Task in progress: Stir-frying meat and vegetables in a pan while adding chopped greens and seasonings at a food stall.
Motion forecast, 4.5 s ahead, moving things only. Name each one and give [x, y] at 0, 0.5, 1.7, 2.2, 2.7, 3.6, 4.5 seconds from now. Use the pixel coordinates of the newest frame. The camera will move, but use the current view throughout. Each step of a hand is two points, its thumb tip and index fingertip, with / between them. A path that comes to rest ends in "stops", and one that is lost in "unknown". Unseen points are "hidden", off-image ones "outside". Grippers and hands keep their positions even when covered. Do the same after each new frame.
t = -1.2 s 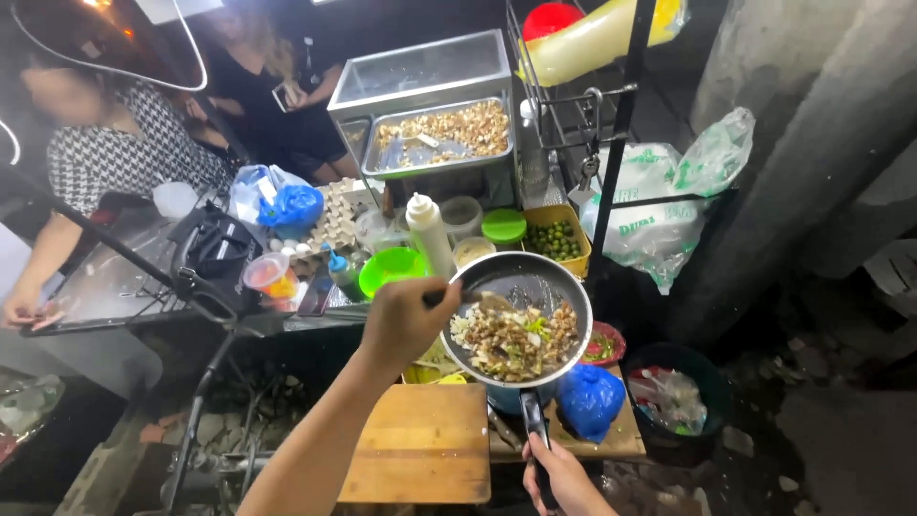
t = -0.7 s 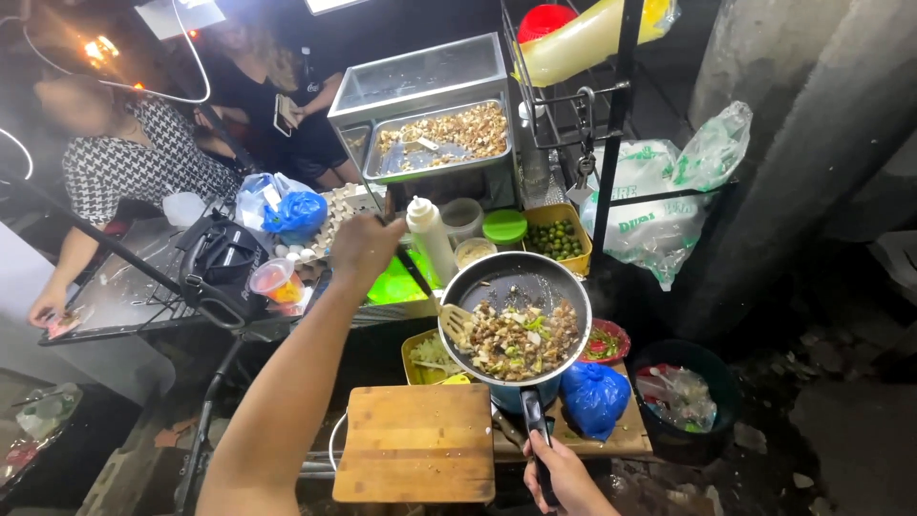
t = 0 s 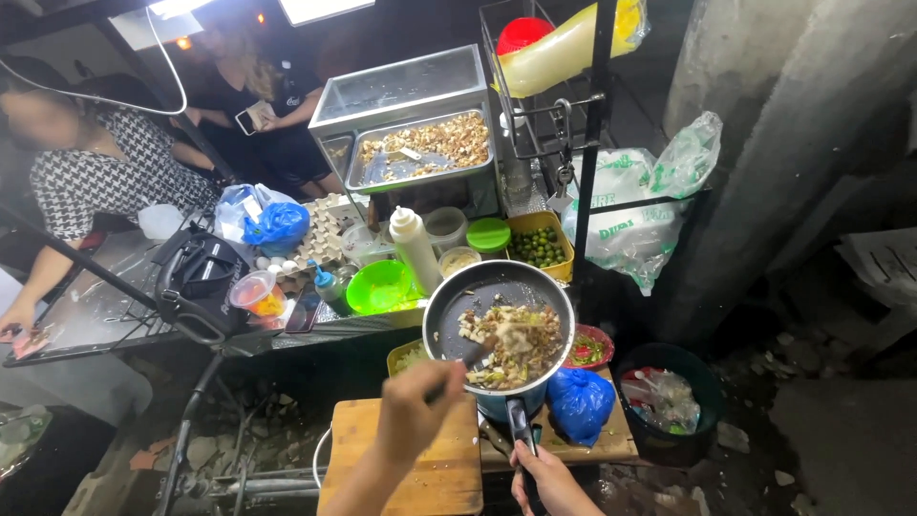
slotted spatula with black handle: [480, 353] [487, 378] [457, 329] [467, 325] [444, 340] [505, 325] [448, 393]
left hand: [461, 374]/[461, 377] [467, 415]/[463, 415] [457, 335]/[453, 345] [467, 323]/[457, 334] [434, 331]/[425, 351] [508, 329]/[497, 347] [434, 420]/[430, 437]

